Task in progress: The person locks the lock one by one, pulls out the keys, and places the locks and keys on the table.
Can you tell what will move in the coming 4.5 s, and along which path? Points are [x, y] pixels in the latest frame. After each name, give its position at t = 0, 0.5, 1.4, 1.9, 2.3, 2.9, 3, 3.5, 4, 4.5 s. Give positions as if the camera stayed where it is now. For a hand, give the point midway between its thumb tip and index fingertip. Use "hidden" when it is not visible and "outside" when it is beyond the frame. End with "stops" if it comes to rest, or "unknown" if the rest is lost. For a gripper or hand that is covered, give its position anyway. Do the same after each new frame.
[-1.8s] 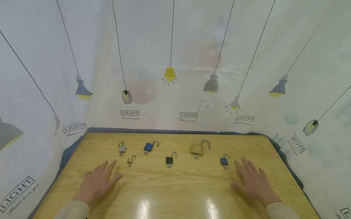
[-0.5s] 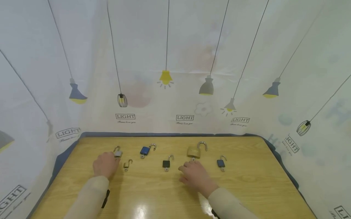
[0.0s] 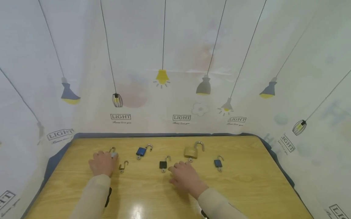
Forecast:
silver padlock: [114, 154] [115, 154] [115, 155] [120, 158] [141, 166] [164, 172] [166, 173] [174, 176] stops
left hand: [116, 156] [118, 158] [119, 155] [126, 157] [143, 163] [165, 171] [167, 171] [174, 173] [176, 174] [177, 174]
right hand: [170, 173] [170, 173] [172, 173] [175, 172] [175, 170] [173, 162] [173, 161] [175, 163] stops

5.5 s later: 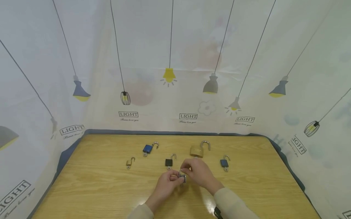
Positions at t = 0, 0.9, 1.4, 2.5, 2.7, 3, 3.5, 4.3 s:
silver padlock: [183, 177] [182, 175] [182, 174] [181, 173] [181, 173] [180, 172] [180, 171] [178, 170]
left hand: [183, 173] [181, 169] [181, 168] [181, 168] [181, 167] [181, 167] [181, 167] [178, 165]
right hand: [182, 167] [183, 177] [181, 178] [181, 177] [181, 176] [181, 175] [181, 176] [181, 184]

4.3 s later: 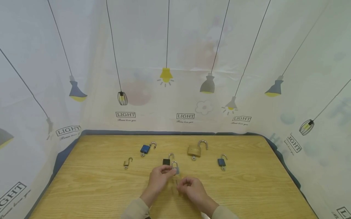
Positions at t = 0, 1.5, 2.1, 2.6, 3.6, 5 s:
silver padlock: [175, 170] [146, 176] [141, 177] stops
silver padlock's key: [177, 184] [163, 189] [156, 190] [151, 191] [139, 194] [138, 194]
left hand: [175, 165] [148, 172] [143, 174] [142, 174] [138, 172] [128, 165]
right hand: [178, 184] [165, 188] [159, 188] [154, 190] [143, 192] [154, 185]

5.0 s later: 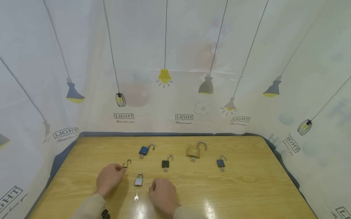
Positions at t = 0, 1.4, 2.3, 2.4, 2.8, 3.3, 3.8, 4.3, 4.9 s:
small brass padlock: [126, 164] [127, 164] [127, 164] [127, 164] [129, 159] [145, 160] [163, 167] [171, 171] [174, 173]
small brass padlock's key: hidden hidden hidden hidden hidden [143, 166] [156, 172] [170, 178] [173, 180]
left hand: [127, 167] [128, 162] [128, 164] [128, 163] [131, 157] [147, 158] [164, 164] [172, 169] [175, 172]
right hand: [153, 187] [199, 175] [197, 175] [197, 175] [197, 175] [195, 174] [190, 169] [182, 163] [178, 165]

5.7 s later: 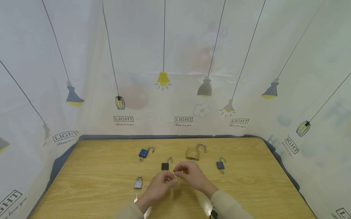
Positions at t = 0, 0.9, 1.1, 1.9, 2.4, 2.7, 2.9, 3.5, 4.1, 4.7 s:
left hand: [177, 176] [178, 175] [178, 175] [179, 179] [178, 179] [178, 178] [177, 177] [174, 172] stops
right hand: [175, 169] [177, 168] [176, 168] [177, 173] [176, 174] [177, 170] [179, 172] [176, 180] [173, 178] [172, 176]

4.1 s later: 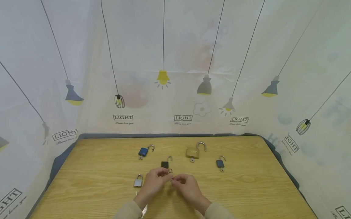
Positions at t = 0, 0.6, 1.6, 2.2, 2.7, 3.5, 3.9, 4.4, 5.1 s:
small brass padlock: [170, 174] [169, 173] [170, 174] [171, 173] [170, 173] [170, 172] [166, 170] [159, 170] [154, 179]
left hand: [173, 170] [172, 169] [173, 170] [174, 170] [173, 170] [174, 168] [170, 166] [162, 168] [157, 176]
right hand: [172, 177] [172, 175] [173, 176] [174, 175] [173, 175] [175, 175] [174, 179] [177, 181] [176, 183]

